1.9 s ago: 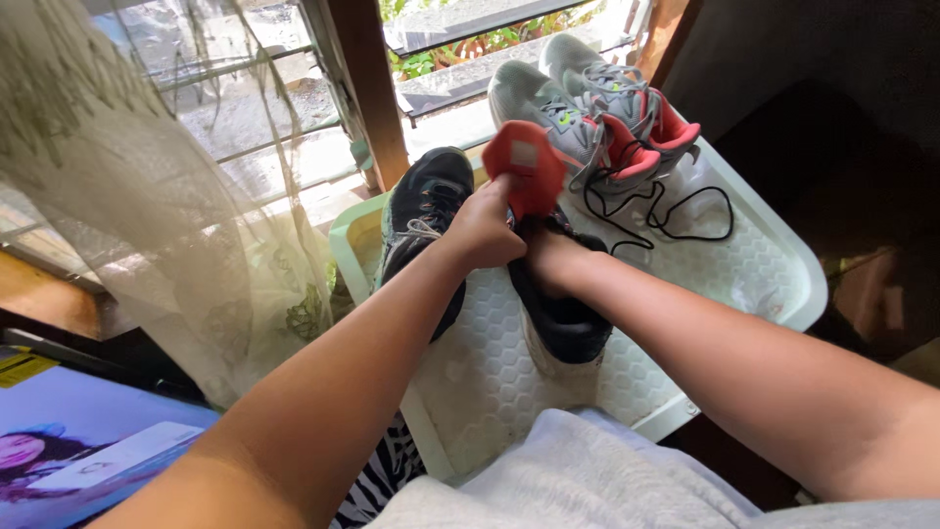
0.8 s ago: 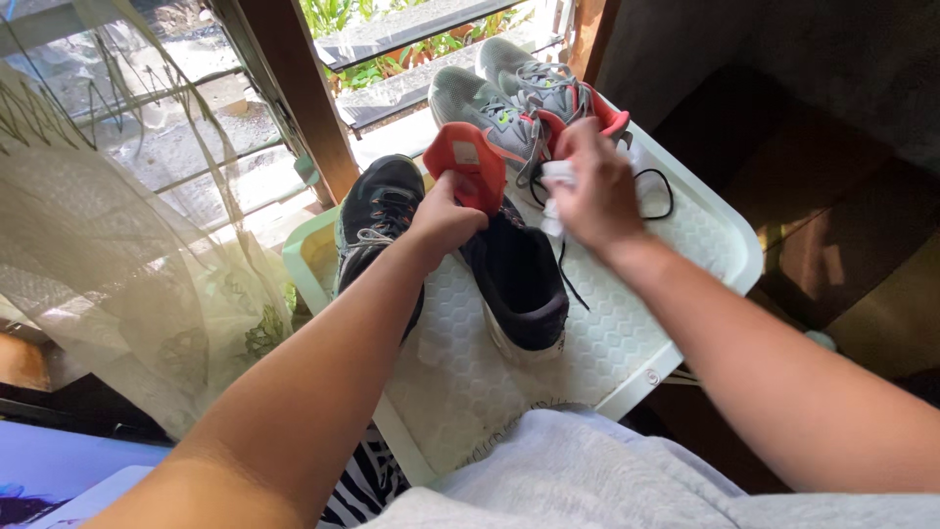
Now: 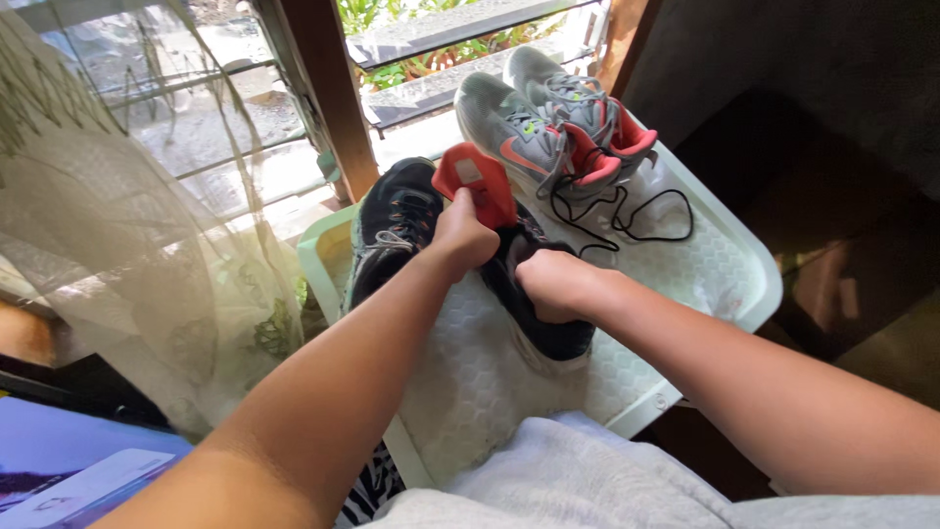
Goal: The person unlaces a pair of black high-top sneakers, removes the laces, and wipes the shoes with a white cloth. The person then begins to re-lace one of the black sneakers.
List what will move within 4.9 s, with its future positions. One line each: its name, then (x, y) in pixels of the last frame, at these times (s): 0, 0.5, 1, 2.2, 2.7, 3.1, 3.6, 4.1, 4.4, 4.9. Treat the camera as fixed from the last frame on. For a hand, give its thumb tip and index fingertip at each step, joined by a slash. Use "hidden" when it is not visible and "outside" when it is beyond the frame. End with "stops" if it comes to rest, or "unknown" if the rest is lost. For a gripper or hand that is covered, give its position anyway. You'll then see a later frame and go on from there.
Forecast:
black high-top sneaker: (536, 294) (529, 263) (545, 272) (544, 280) (543, 266) (532, 273) (524, 268) (572, 160) (604, 84) (631, 78)
white cloth: (524, 256) (625, 166) (549, 175) (545, 186) (594, 202) (633, 297) (682, 252) (682, 252) (682, 252) (669, 243)
left hand: (484, 235)/(476, 202) (487, 222)/(500, 182) (544, 241)/(526, 195) (510, 232)/(505, 242) (514, 225)/(529, 213) (527, 260)/(511, 227) (498, 249)/(505, 215) (525, 108)/(503, 129) (595, 89)/(591, 87) (599, 89)/(584, 74)
right hand: (547, 299)/(532, 282) (631, 178)/(627, 164) (558, 182)/(536, 162) (518, 245)/(505, 226) (576, 198)/(581, 193) (598, 269)/(596, 267) (544, 295)/(564, 267) (629, 168)/(625, 144) (629, 81)/(626, 87) (652, 225)/(655, 230)

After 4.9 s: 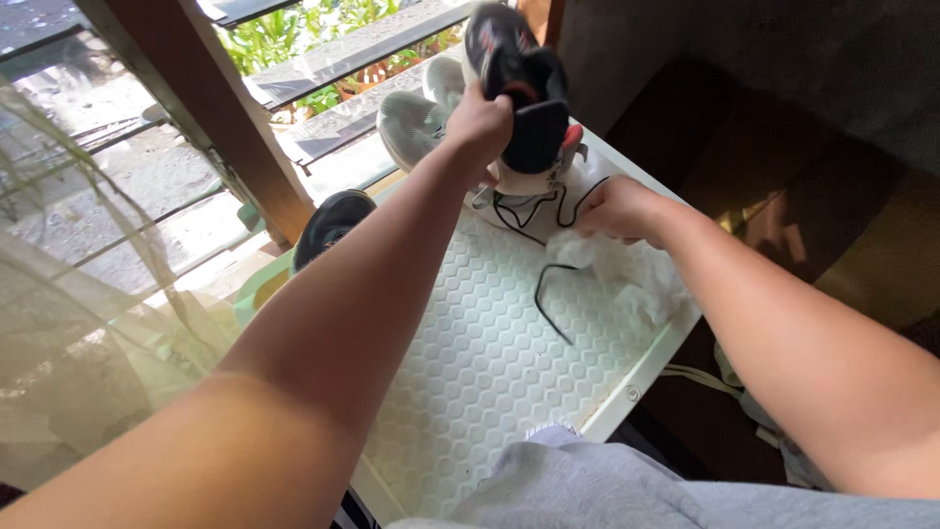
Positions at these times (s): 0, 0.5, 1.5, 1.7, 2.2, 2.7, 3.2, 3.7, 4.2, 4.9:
black high-top sneaker: (332, 231) (332, 231) (477, 328) (479, 332) (479, 333) (491, 330) (487, 336) (442, 324) (461, 333) (457, 330)
white cloth: (598, 257) (577, 293) hidden hidden hidden (551, 285) hidden hidden hidden hidden
black shoelace: hidden hidden (474, 310) (479, 321) (480, 309) (497, 315) (488, 320) (436, 301) (461, 336) (455, 312)
left hand: (502, 99)/(487, 83) (393, 177)/(379, 168) (443, 299)/(457, 290) (454, 341)/(465, 318) (465, 293)/(457, 316) (451, 249)/(432, 266) (476, 302)/(460, 291) (380, 251)/(398, 280) (412, 286)/(408, 298) (425, 324)/(416, 319)
right hand: (584, 228)/(589, 232) (538, 248)/(549, 236) (512, 309)/(501, 305) (502, 316)/(498, 315) (513, 291)/(521, 292) (555, 216)/(554, 232) (494, 311)/(490, 314) (461, 306)/(464, 307) (545, 257)/(529, 251) (489, 319)/(519, 306)

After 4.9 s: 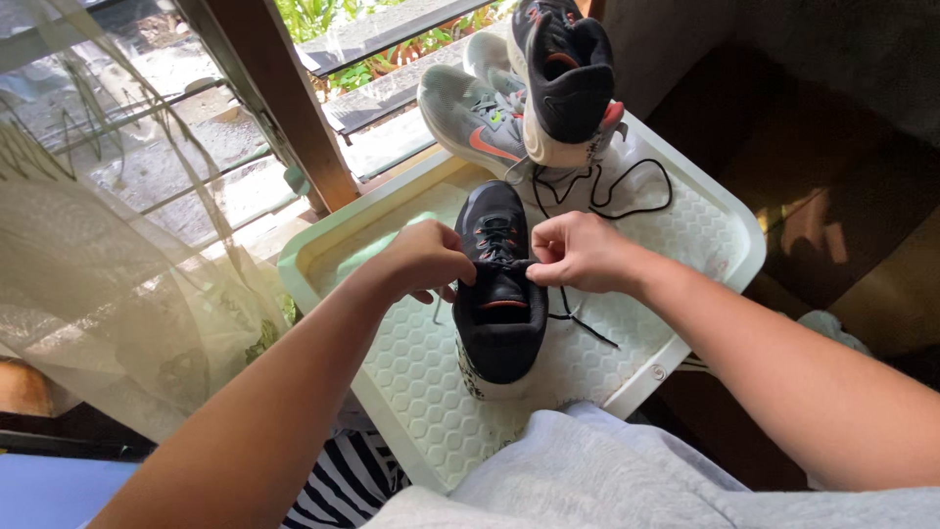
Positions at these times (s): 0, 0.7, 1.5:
left hand: (469, 280)/(460, 276) (493, 248)/(493, 256) (458, 241)/(448, 245)
right hand: (530, 278)/(558, 266) (510, 262)/(506, 266) (528, 259)/(534, 271)

